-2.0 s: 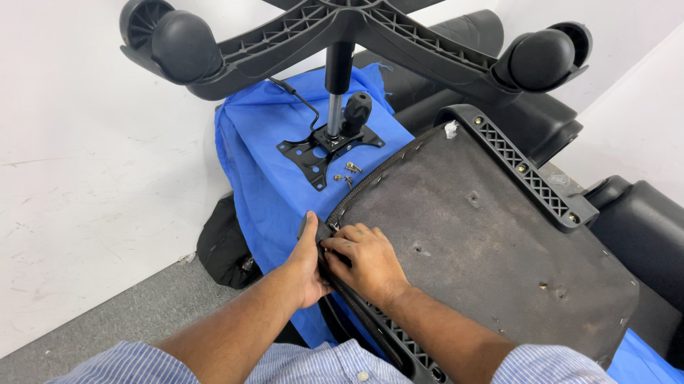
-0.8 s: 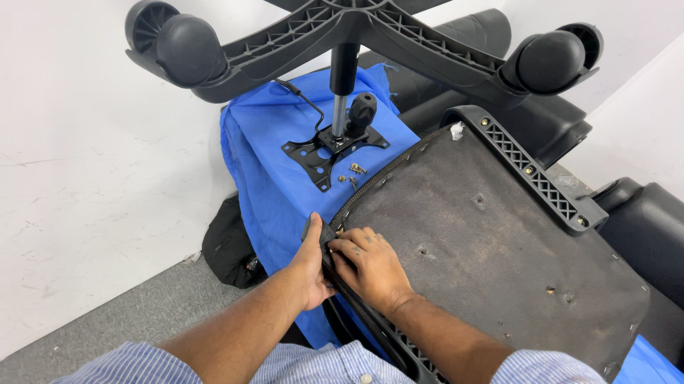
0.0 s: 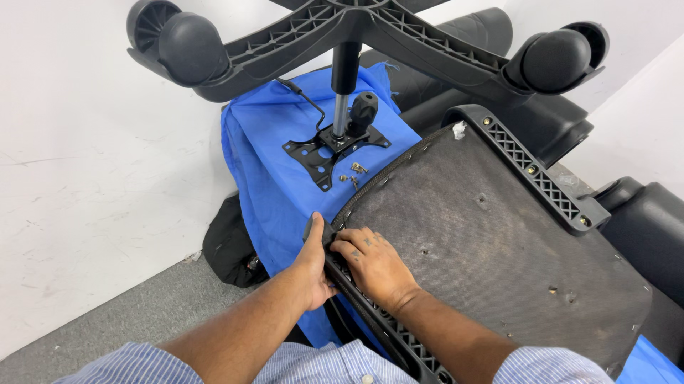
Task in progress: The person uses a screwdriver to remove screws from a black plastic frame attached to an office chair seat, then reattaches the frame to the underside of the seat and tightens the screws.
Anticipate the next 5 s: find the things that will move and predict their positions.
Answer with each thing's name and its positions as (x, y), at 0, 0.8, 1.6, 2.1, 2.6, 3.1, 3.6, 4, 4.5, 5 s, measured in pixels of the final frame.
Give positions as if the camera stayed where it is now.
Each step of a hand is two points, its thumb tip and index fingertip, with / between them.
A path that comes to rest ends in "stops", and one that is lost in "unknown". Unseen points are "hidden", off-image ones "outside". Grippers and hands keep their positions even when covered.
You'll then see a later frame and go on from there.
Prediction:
black plastic loop armrest frame: (391, 324) (384, 307) (380, 311) (384, 310) (387, 314) (389, 316) (387, 314) (385, 312) (380, 309) (379, 315)
black-handled screwdriver: hidden (401, 241) (401, 241) (401, 241) (401, 241) (401, 241) (401, 241) (396, 264) (390, 289) (379, 263)
brass screw: hidden (374, 217) (373, 230) (367, 195) (344, 158) (332, 161) (332, 161) hidden hidden hidden
left hand: (313, 213)/(345, 246) (314, 213)/(344, 247) (310, 216)/(343, 247) (313, 216)/(345, 247) (316, 221)/(344, 248) (317, 223)/(330, 256) (316, 222)/(333, 254) (313, 220)/(340, 250) (309, 218)/(332, 249) (309, 221)/(335, 245)
right hand: (346, 263)/(335, 244) (369, 233)/(374, 227) (359, 264)/(359, 243) (362, 219)/(359, 206) (357, 179)/(363, 173) (373, 173)/(379, 160) (412, 173)/(397, 165) (375, 221)/(386, 188) (382, 284)/(389, 282) (373, 256)/(383, 258)

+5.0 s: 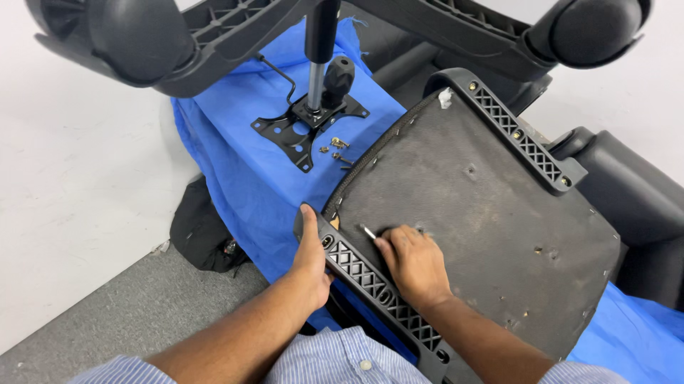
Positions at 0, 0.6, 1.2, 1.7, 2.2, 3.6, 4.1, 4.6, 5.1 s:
black plastic loop armrest frame: (384, 297) (385, 288) (375, 297) (365, 292) (362, 293) (345, 322) (290, 321) (274, 294) (310, 256)
black-handled screwdriver: (389, 251) (396, 251) (411, 267) (431, 242) (430, 241) (429, 241) (431, 241) (431, 241) (437, 240)
left hand: (304, 208)/(330, 229) (304, 205)/(321, 233) (298, 206)/(314, 232) (287, 203)/(315, 220) (299, 209)/(310, 236) (285, 263)/(293, 276) (223, 262)/(235, 274) (231, 223)/(226, 227) (365, 254)/(347, 243)
right hand: (376, 241)/(386, 240) (388, 253)/(404, 248) (397, 269)/(409, 253) (423, 240)/(426, 235) (418, 241)/(420, 236) (418, 240)/(420, 241) (420, 240)/(423, 242) stops

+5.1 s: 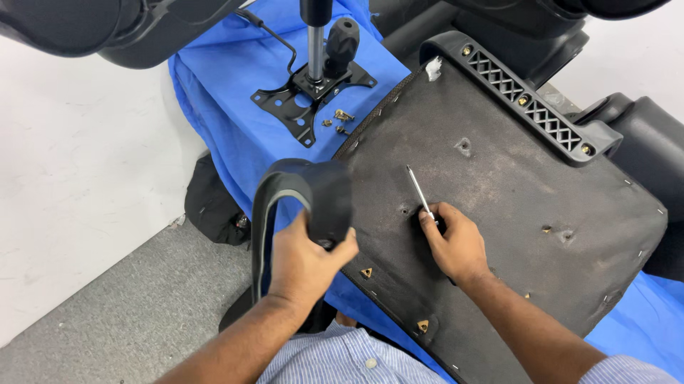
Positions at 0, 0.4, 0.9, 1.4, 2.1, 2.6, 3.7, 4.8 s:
black plastic loop armrest frame: (294, 235) (342, 196) (353, 189) (350, 173) (265, 207) (202, 263) (313, 159) (453, 127)
black-handled screwdriver: (433, 219) (476, 218) (472, 204) (479, 215) (475, 213) (475, 214) (470, 226) (551, 239)
left hand: (352, 233)/(334, 221) (410, 303)/(408, 270) (414, 304)/(423, 276) (425, 256)/(426, 215) (265, 121)/(265, 137) (209, 193)/(213, 194) (381, 41)/(363, 67) (399, 140)/(412, 111)
right hand: (423, 215)/(425, 219) (465, 192)/(456, 215) (470, 183)/(443, 203) (464, 200)/(456, 205) (455, 191)/(450, 201) (456, 189)/(450, 198) (448, 208)/(432, 206) (534, 205)/(531, 217)

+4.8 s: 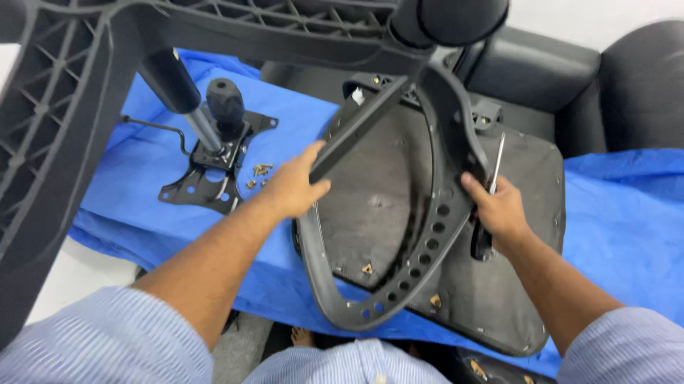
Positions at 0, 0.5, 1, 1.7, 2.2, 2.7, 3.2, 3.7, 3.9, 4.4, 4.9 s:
black plastic loop armrest frame: (369, 144) (371, 151) (362, 160) (412, 157) (411, 168) (417, 169) (419, 172) (412, 177) (408, 185) stops
black-handled screwdriver: (491, 201) (478, 221) (483, 216) (502, 262) (442, 238) (442, 240) (425, 230) (445, 212) (445, 214) (438, 232) (440, 234)
left hand: (328, 180)/(326, 147) (331, 188)/(327, 171) (329, 203)/(314, 193) (327, 214)/(311, 209) (352, 278)/(312, 243) (369, 197)/(350, 200) (374, 203)/(355, 208) (366, 209)/(347, 220) (366, 222)/(347, 232) (382, 219)/(371, 230) (387, 226)/(378, 242)
right hand: (465, 179)/(467, 188) (454, 202)/(459, 216) (456, 199)/(464, 213) (491, 237)/(491, 250) (436, 217)/(427, 211) (435, 250)/(437, 230) (426, 254)/(423, 233) (454, 222)/(460, 213) (454, 220)/(458, 212) (447, 245)/(453, 234) (448, 246)/(452, 235)

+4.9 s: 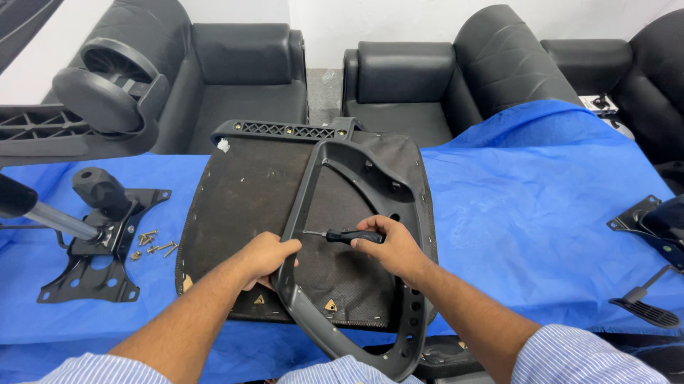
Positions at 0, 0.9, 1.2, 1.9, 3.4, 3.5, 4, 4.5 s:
black plastic loop armrest frame: (303, 201) (246, 227) (246, 220) (252, 218) (254, 201) stops
black-handled screwdriver: (345, 236) (340, 222) (341, 219) (350, 209) (331, 213) (330, 212) (325, 212) (314, 218)
left hand: (297, 245)/(295, 262) (282, 259)/(287, 273) (292, 248)/(299, 263) (302, 250)/(294, 253) (289, 236)/(290, 239) stops
right hand: (354, 245)/(358, 233) (345, 214)/(352, 202) (347, 210)/(354, 200) (355, 197)/(361, 188) (337, 195)/(341, 183) (334, 195)/(339, 182) (327, 198)/(332, 179) (312, 207)/(311, 177)

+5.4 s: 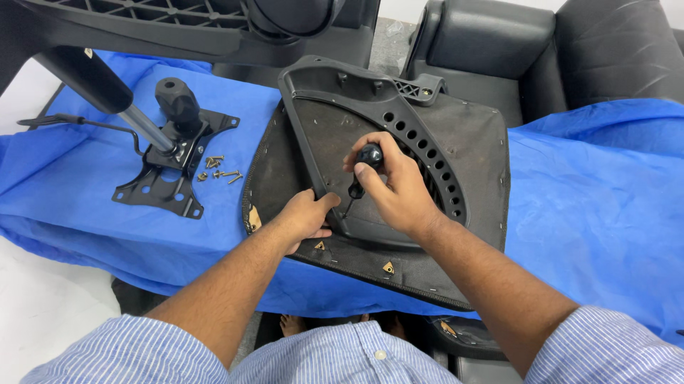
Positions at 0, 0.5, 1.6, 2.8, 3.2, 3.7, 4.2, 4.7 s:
black-handled screwdriver: (360, 181) (360, 180) (357, 149) (378, 173) (381, 180) (385, 187) (386, 182) (391, 177)
left hand: (338, 198)/(334, 202) (337, 199)/(333, 204) (338, 211)/(335, 211) (333, 223)/(315, 206) (336, 213)/(313, 151) (325, 238)/(324, 217) (328, 240)/(329, 222) (329, 234)/(329, 224)
right hand: (358, 168)/(355, 151) (347, 200)/(346, 184) (348, 163)/(351, 148) (366, 183)/(367, 172) (370, 189)/(370, 182) (372, 199)/(375, 187) (372, 196)/(375, 184) (376, 190)/(378, 180)

